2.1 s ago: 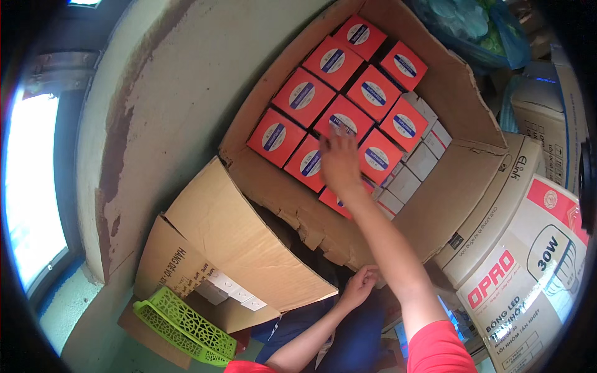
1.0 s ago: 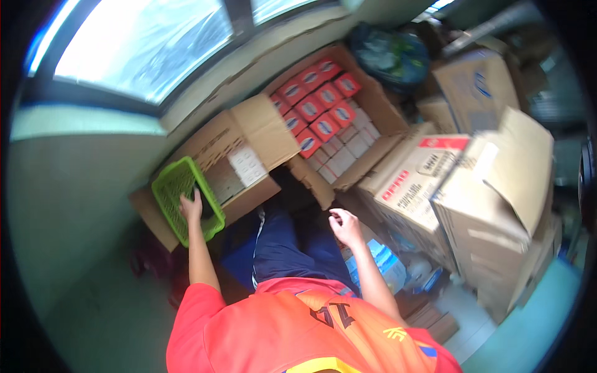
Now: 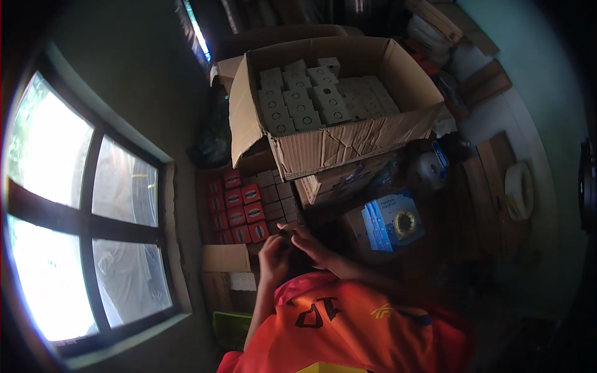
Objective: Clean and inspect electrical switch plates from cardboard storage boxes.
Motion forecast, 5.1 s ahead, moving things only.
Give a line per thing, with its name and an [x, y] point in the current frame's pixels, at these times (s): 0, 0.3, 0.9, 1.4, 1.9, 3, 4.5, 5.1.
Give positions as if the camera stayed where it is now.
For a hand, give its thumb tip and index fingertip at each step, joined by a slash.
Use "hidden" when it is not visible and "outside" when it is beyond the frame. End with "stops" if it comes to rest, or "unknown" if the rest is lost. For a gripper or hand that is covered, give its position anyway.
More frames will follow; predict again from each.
black cloth with white trim: [287, 239] [336, 250] [436, 223] [447, 201] [448, 204] [441, 201] [345, 149] [365, 139]
white plastic switch box: [328, 65] [328, 65] [328, 65] [328, 65] [328, 65] [333, 67] [352, 110] [352, 113]
left hand: [287, 250]/[285, 235] [298, 228]/[303, 214] [348, 69]/[315, 72] [329, 73]/[308, 60] [313, 76]/[289, 67] [334, 73]/[309, 65] [311, 111]/[337, 90] [317, 103]/[327, 83]
right hand: [294, 237]/[282, 226] [343, 227]/[330, 226] [448, 213]/[438, 200] [454, 187]/[443, 179] [455, 192]/[444, 184] [450, 188]/[436, 181] [367, 144]/[359, 123] [360, 157]/[363, 141]

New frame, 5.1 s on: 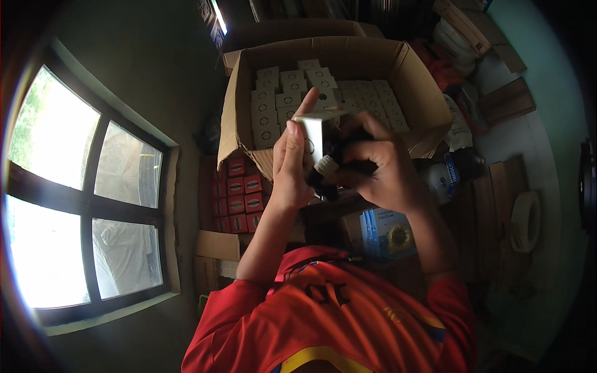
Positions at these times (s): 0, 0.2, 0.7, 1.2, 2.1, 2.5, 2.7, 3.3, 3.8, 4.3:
black cloth with white trim: [341, 162] [343, 159] [349, 148] [325, 151] [320, 158] [370, 176] [403, 128] [367, 127] [370, 137] [343, 173]
white plastic switch box: [315, 140] [318, 152] [314, 144] [301, 142] [301, 154] [328, 161] [319, 152] [317, 135] [322, 148] [325, 162]
left hand: [288, 121]/[310, 94] [294, 121]/[320, 97] [283, 112]/[302, 81] [270, 109]/[304, 89] [279, 114]/[314, 94] [301, 121]/[334, 101] [278, 126]/[314, 89] [326, 136]/[308, 109] [295, 128]/[319, 112] [332, 166]/[339, 140]
right hand: [333, 182]/[337, 165] [340, 174]/[349, 164] [337, 170]/[343, 130] [334, 176]/[318, 139] [338, 169]/[313, 144] [376, 194]/[369, 171] [435, 137]/[437, 104] [350, 145]/[381, 97] [368, 141]/[383, 119] [321, 211]/[335, 182]

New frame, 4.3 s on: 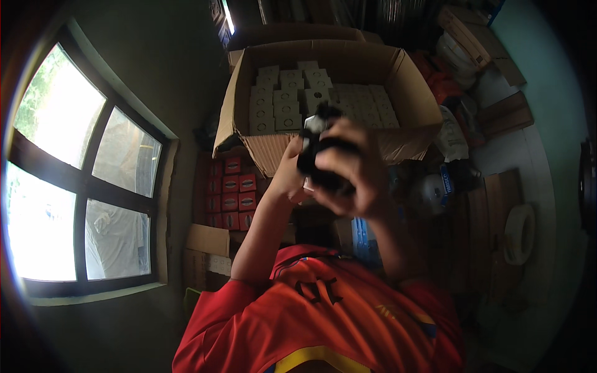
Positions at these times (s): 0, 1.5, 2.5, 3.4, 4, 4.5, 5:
black cloth with white trim: [326, 154] [354, 145] [331, 167] [299, 159] [301, 161] [325, 153] [310, 144]
white plastic switch box: [312, 149] [301, 131] [296, 125] [294, 128] hidden hidden [340, 136]
left hand: [318, 152]/[327, 130] [297, 126]/[290, 102] [251, 121]/[288, 95] [269, 123]/[309, 97] [240, 137]/[302, 110] [277, 130]/[295, 117] [333, 185]/[288, 113]
right hand: [304, 191]/[317, 159] [361, 163]/[371, 140] [299, 191]/[313, 186] [285, 205]/[280, 198] [293, 200]/[312, 114] [314, 196]/[344, 111] [363, 139]/[342, 109]

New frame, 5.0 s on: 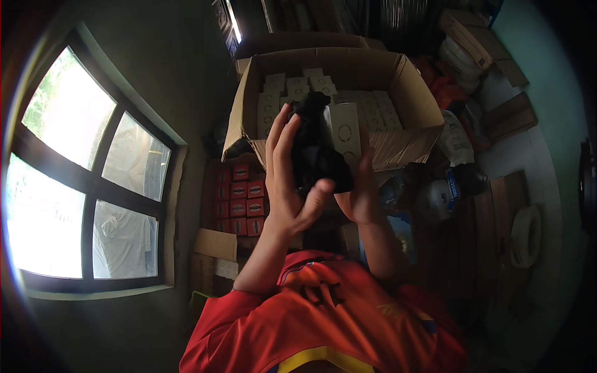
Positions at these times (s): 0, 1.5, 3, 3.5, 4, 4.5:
black cloth with white trim: [314, 145] [334, 125] [285, 149] [296, 145] [317, 149] [275, 141]
white plastic switch box: [343, 138] [345, 148] [318, 138] [337, 137] [334, 131] [319, 149]
left hand: [336, 182]/[294, 117] [339, 139]/[330, 130] [262, 138]/[272, 141] [307, 150]/[286, 145] [321, 141]/[323, 135] [241, 138]/[257, 138]
right hand: [365, 141]/[345, 113] [344, 139]/[331, 118] [340, 142]/[332, 114] [357, 134]/[331, 117] [356, 133]/[343, 108] [330, 139]/[330, 109]

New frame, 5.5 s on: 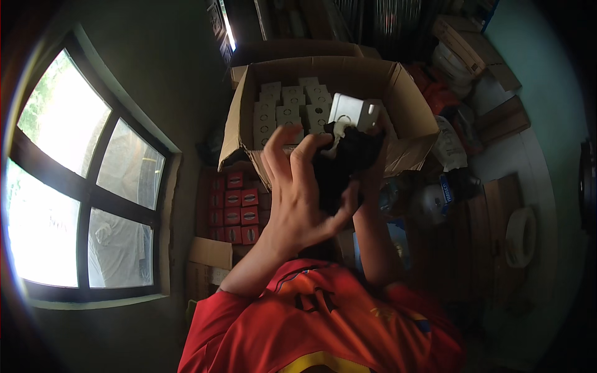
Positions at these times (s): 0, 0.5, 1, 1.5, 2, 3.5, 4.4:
black cloth with white trim: [343, 160] [330, 157] [327, 141] [351, 121] [350, 150] [285, 150] [280, 152]
white plastic switch box: [353, 117] [344, 120] [344, 114] [340, 102] [373, 113] [378, 104] [342, 85]
left hand: [338, 184]/[317, 144] [321, 176]/[317, 140] [311, 164]/[307, 144] [335, 146]/[332, 125] [339, 170]/[332, 147] [274, 162]/[270, 145] [275, 153]/[264, 152]
right hand: [359, 133]/[367, 109] [366, 134]/[363, 112] [364, 135]/[352, 112] [363, 136]/[357, 113] [377, 146]/[354, 121] [368, 112]/[369, 93] [336, 97]/[345, 80]

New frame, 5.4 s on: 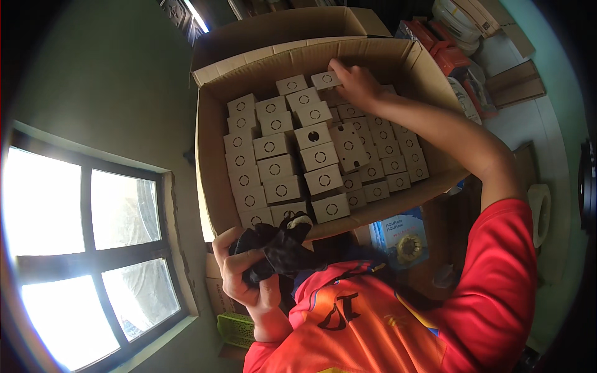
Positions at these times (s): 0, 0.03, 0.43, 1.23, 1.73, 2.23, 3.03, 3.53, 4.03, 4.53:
black cloth with white trim: [275, 249] [275, 249] [277, 248] [282, 247] [275, 234] [293, 305] [377, 364] [318, 338] [312, 354] [310, 343]
white plastic switch box: [349, 146] [349, 146] [349, 146] [351, 147] [384, 136] [356, 301] [350, 273] [315, 350] [333, 320] [349, 324]
left hand: [277, 267]/[258, 250] [277, 267]/[258, 250] [282, 266]/[262, 250] [278, 265]/[260, 246] [265, 247]/[256, 227] [272, 315]/[259, 299] [338, 350]/[349, 357] [297, 334]/[293, 332] [288, 351]/[287, 340] [301, 353]/[299, 339]
right hand: [339, 83]/[335, 70] [338, 83]/[335, 70] [335, 82]/[334, 72] [370, 167]/[335, 123] [396, 171]/[387, 83] [343, 316]/[426, 241] [403, 300]/[409, 196] [319, 344]/[383, 305] [339, 357]/[390, 265] [337, 357]/[377, 264]

